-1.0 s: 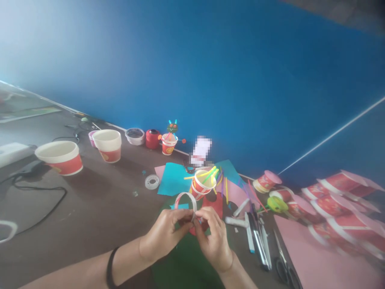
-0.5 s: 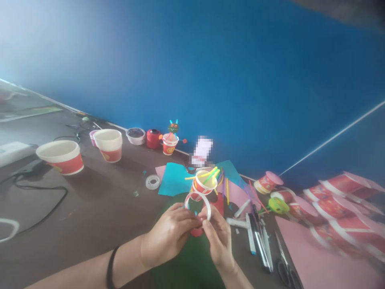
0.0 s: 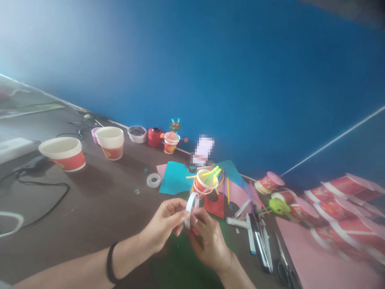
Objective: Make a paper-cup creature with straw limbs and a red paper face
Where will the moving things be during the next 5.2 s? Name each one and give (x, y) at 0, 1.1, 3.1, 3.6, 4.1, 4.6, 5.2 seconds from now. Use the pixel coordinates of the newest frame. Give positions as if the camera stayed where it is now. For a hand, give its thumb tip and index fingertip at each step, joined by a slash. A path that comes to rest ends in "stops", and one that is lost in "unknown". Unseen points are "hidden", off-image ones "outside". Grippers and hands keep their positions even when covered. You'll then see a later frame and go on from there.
thin white tape roll: (192, 211) (196, 213) (176, 214) (172, 216) (174, 215) (169, 217) (122, 181)
black-handled scissors: (285, 264) (285, 264) (277, 287) (200, 276) (194, 263) (186, 263) (201, 272)
left hand: (191, 212)/(192, 216) (194, 217)/(198, 222) (169, 207)/(172, 222) (164, 213)/(166, 231) (167, 234)/(164, 240) (162, 235)/(156, 244) (121, 191)/(125, 183)
right hand: (191, 232)/(186, 226) (198, 225)/(199, 211) outside/(258, 285) (216, 285)/outside (203, 265)/(192, 276) (198, 269)/(183, 285) outside

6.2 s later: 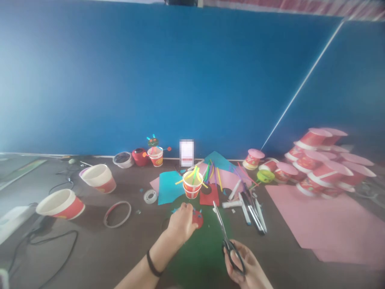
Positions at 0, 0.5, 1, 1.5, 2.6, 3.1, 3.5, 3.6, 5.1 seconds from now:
black-handled scissors: (227, 241) (226, 243) (221, 239) (209, 249) (206, 250) (272, 213) (267, 216) stops
round red paper face with blue horns: (197, 219) (195, 227) (188, 228) (188, 226) (187, 231) (190, 227) (193, 219) (194, 219) (193, 215)
left hand: (194, 225)/(192, 213) (191, 232)/(191, 220) (182, 224)/(190, 227) (179, 227)/(186, 229) (180, 234)/(183, 240) (180, 228)/(189, 228) (187, 217)/(191, 218) (190, 216)/(192, 218) (192, 220)/(192, 224)
right hand: (231, 251)/(226, 254) (230, 252)/(225, 255) (223, 245)/(223, 251) (212, 258)/(214, 260) (214, 263)/(218, 264) (272, 219)/(275, 222) (267, 207)/(272, 205) unknown

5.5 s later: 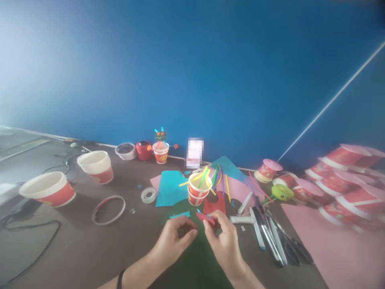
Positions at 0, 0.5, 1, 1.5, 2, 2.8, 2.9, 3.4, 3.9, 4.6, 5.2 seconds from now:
round red paper face with blue horns: (205, 218) (193, 219) (195, 225) (195, 227) (194, 228) (194, 229) (194, 229) (194, 228) (199, 223) stops
left hand: (196, 231)/(196, 232) (196, 224)/(198, 228) (195, 226)/(189, 237) (194, 225)/(193, 235) (195, 223)/(193, 235) (194, 224)/(193, 236) (194, 224)/(193, 236) (194, 223)/(191, 235) (197, 228)/(193, 246) (195, 222)/(193, 234) (198, 227)/(194, 241)
right hand: (207, 222)/(207, 224) (201, 235)/(198, 223) (203, 229)/(196, 228) (202, 231)/(196, 234) (202, 232)/(197, 236) (203, 233)/(196, 237) (202, 232)/(195, 234) (201, 231)/(197, 235) (203, 228)/(202, 233) (202, 228)/(202, 231) (203, 228)/(205, 234)

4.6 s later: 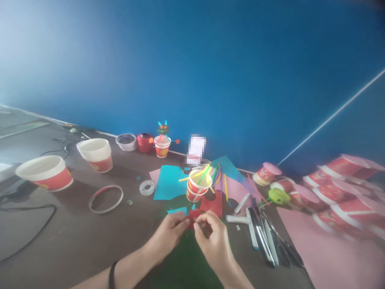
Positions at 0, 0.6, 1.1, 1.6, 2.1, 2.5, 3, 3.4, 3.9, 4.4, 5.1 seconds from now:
round red paper face with blue horns: (195, 218) (195, 218) (190, 211) (191, 211) (196, 214) (199, 220) (198, 216) (195, 219) (224, 192) (211, 170) (224, 166)
left hand: (193, 217)/(190, 228) (195, 222)/(191, 236) (186, 209)/(182, 215) (189, 214)/(184, 219) (192, 214)/(186, 221) (194, 220)/(188, 224) (191, 217)/(186, 222) (186, 218)/(187, 220) (197, 175)/(197, 163) (203, 176)/(207, 176) (204, 175)/(205, 177)
right hand: (199, 224)/(199, 226) (200, 223)/(201, 229) (218, 216)/(215, 214) (204, 222)/(197, 224) (205, 219)/(206, 221) (203, 224)/(202, 229) (203, 224)/(195, 215) (206, 223)/(204, 206) (231, 192)/(230, 197) (218, 168)/(218, 172) (223, 168)/(221, 163)

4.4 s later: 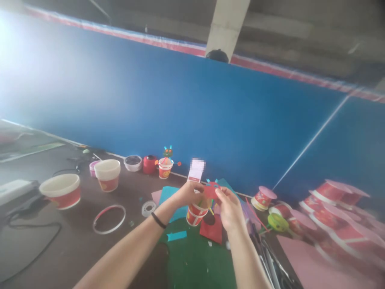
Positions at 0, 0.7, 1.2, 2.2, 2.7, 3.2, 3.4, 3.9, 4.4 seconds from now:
round red paper face with blue horns: (211, 191) (223, 188) (213, 191) (207, 190) (207, 191) (207, 192) (207, 193) (208, 195) (208, 195)
red paper cup body with yellow and green straws: (197, 210) (197, 211) (196, 211) (197, 214) (197, 214) (197, 215) (198, 217) (198, 219) (199, 220)
left hand: (204, 197)/(207, 197) (205, 196)/(206, 198) (203, 197)/(206, 194) (204, 195)/(207, 191) (206, 194)/(207, 193) (206, 194)/(208, 194) (207, 196)/(210, 195) (201, 201)/(207, 195) (197, 231)/(211, 199)
right hand: (217, 189)/(217, 193) (222, 189)/(219, 184) (214, 191)/(215, 185) (209, 193)/(213, 185) (209, 193)/(212, 185) (208, 193)/(210, 187) (207, 193)/(206, 193) (207, 195)/(205, 194) (208, 196)/(207, 197)

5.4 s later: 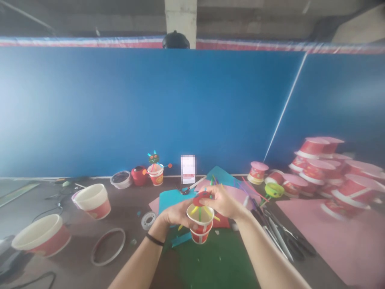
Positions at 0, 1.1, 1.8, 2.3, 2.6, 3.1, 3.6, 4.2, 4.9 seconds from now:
round red paper face with blue horns: (203, 198) (202, 196) (201, 195) (190, 188) (191, 188) (192, 183) (194, 178) (198, 183) (196, 189)
red paper cup body with yellow and green straws: (200, 223) (201, 222) (201, 221) (193, 211) (193, 212) (195, 210) (197, 206) (198, 207) (196, 211)
left hand: (199, 233)/(209, 205) (198, 230)/(207, 202) (198, 226)/(206, 201) (192, 217)/(199, 195) (191, 217)/(198, 194) (189, 207)/(191, 198) (189, 194)/(186, 198) (190, 199)/(193, 199) (186, 207)/(186, 210)
right hand: (199, 200)/(195, 202) (200, 200)/(196, 201) (202, 204)/(196, 197) (209, 208)/(206, 205) (213, 208)/(206, 208) (212, 203)/(207, 205) (208, 198)/(207, 200) (212, 200)/(209, 201) (207, 205)/(206, 207)

